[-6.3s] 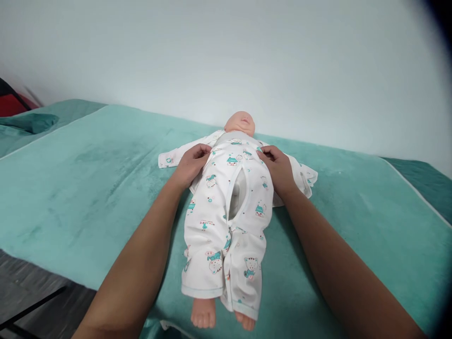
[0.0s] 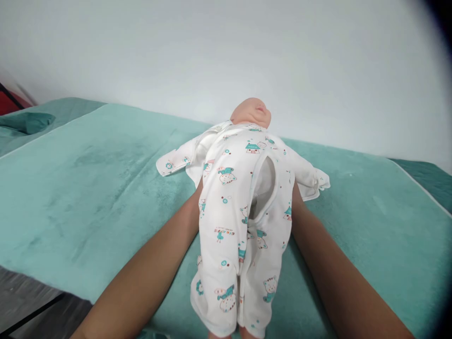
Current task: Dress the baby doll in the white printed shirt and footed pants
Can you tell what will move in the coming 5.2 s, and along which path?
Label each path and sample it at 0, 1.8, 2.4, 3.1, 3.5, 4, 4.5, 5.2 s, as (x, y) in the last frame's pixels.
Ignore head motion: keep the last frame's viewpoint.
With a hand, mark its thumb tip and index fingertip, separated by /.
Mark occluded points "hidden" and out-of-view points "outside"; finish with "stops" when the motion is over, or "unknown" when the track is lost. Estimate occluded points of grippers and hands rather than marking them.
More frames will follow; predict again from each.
white printed pants: hidden (245, 201) (244, 207) (242, 226) (240, 246) (248, 222) (254, 239) (252, 241)

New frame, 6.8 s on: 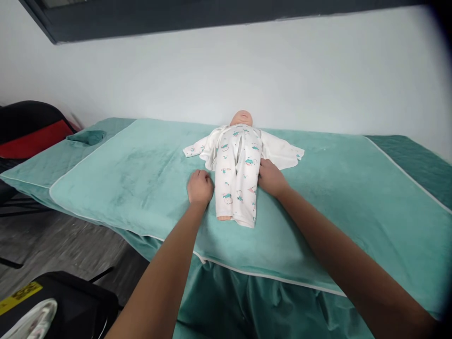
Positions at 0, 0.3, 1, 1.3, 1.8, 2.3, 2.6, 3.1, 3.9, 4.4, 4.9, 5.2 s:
white printed pants: (237, 172) (239, 171) (250, 168) (253, 167) (253, 169) (248, 173) (243, 179) stops
white printed shirt: (218, 137) (218, 137) (218, 137) (219, 136) (219, 138) (218, 140) (218, 142) (219, 143) (242, 143) stops
left hand: (205, 178)/(209, 180) (213, 178)/(215, 177) (232, 169)/(231, 162) (230, 170)/(233, 164) (229, 173)/(230, 172) (224, 180)/(223, 177) (223, 181)/(223, 180) (210, 177)/(215, 176) (209, 174)/(210, 173) (210, 164)/(204, 162) (215, 146)/(212, 140) (237, 165)/(243, 161)
right hand: (254, 173)/(250, 169) (255, 174)/(251, 170) (253, 173)/(250, 165) (254, 173)/(251, 164) (254, 172)/(251, 165) (259, 179)/(254, 174) (267, 183)/(260, 187) (285, 165)/(295, 164) (250, 155)/(254, 157) (260, 146)/(263, 156) (259, 146)/(263, 156) (255, 145)/(256, 144)

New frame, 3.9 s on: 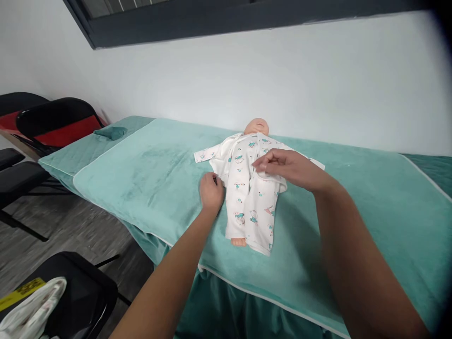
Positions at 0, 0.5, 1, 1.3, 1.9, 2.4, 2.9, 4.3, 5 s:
white printed shirt: (254, 150) (256, 151) (256, 152) (254, 152) (249, 157) (250, 155) (250, 156) (258, 164) (258, 164)
left hand: (217, 178)/(218, 178) (219, 168)/(213, 165) (225, 152)/(223, 145) (246, 174)/(253, 171) (238, 181)/(243, 169) (232, 179)/(229, 164) (229, 177)/(234, 178) (253, 126)/(253, 131) (253, 129)/(254, 129)
right hand: (261, 166)/(264, 168) (273, 156)/(276, 167) (272, 156)/(276, 167) (268, 154)/(269, 153) (253, 136)/(242, 137) (259, 134)/(253, 131) (257, 135)/(251, 133) (259, 131)/(259, 131) (256, 132)/(255, 132)

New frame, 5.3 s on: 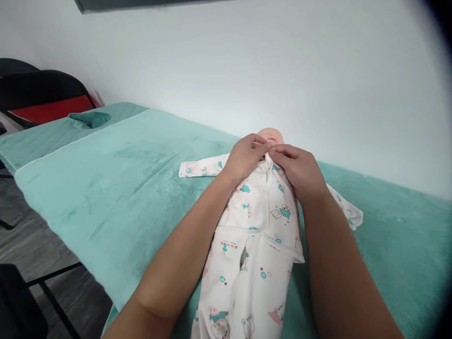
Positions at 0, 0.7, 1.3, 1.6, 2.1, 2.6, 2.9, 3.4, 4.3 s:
white printed shirt: (263, 192) (262, 193) (263, 193) (263, 192) (264, 191) (263, 191) (263, 191) (264, 191) (254, 194)
left hand: (272, 146)/(269, 148) (265, 153)/(263, 147) (265, 152)/(260, 143) (268, 153)/(266, 144) (264, 152)/(269, 147) (265, 153)/(271, 152) (264, 152)/(271, 151) (267, 151)/(272, 153) (263, 164)/(264, 171)
right hand: (270, 154)/(266, 153) (268, 159)/(272, 151) (268, 157)/(274, 150) (270, 159)/(274, 152) (270, 156)/(272, 153) (270, 155)/(273, 153) (271, 156)/(274, 151) (271, 154)/(272, 148) (264, 178)/(269, 176)

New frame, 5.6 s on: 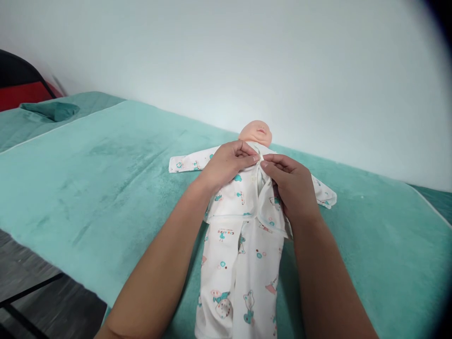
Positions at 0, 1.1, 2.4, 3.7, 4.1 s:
left hand: (262, 158)/(256, 161) (260, 162)/(255, 155) (256, 163)/(253, 159) (257, 179)/(253, 180) (257, 183)/(254, 184)
right hand: (261, 163)/(261, 159) (260, 167)/(261, 160) (260, 168)/(262, 160) (257, 193)/(259, 196) (265, 180)/(274, 191)

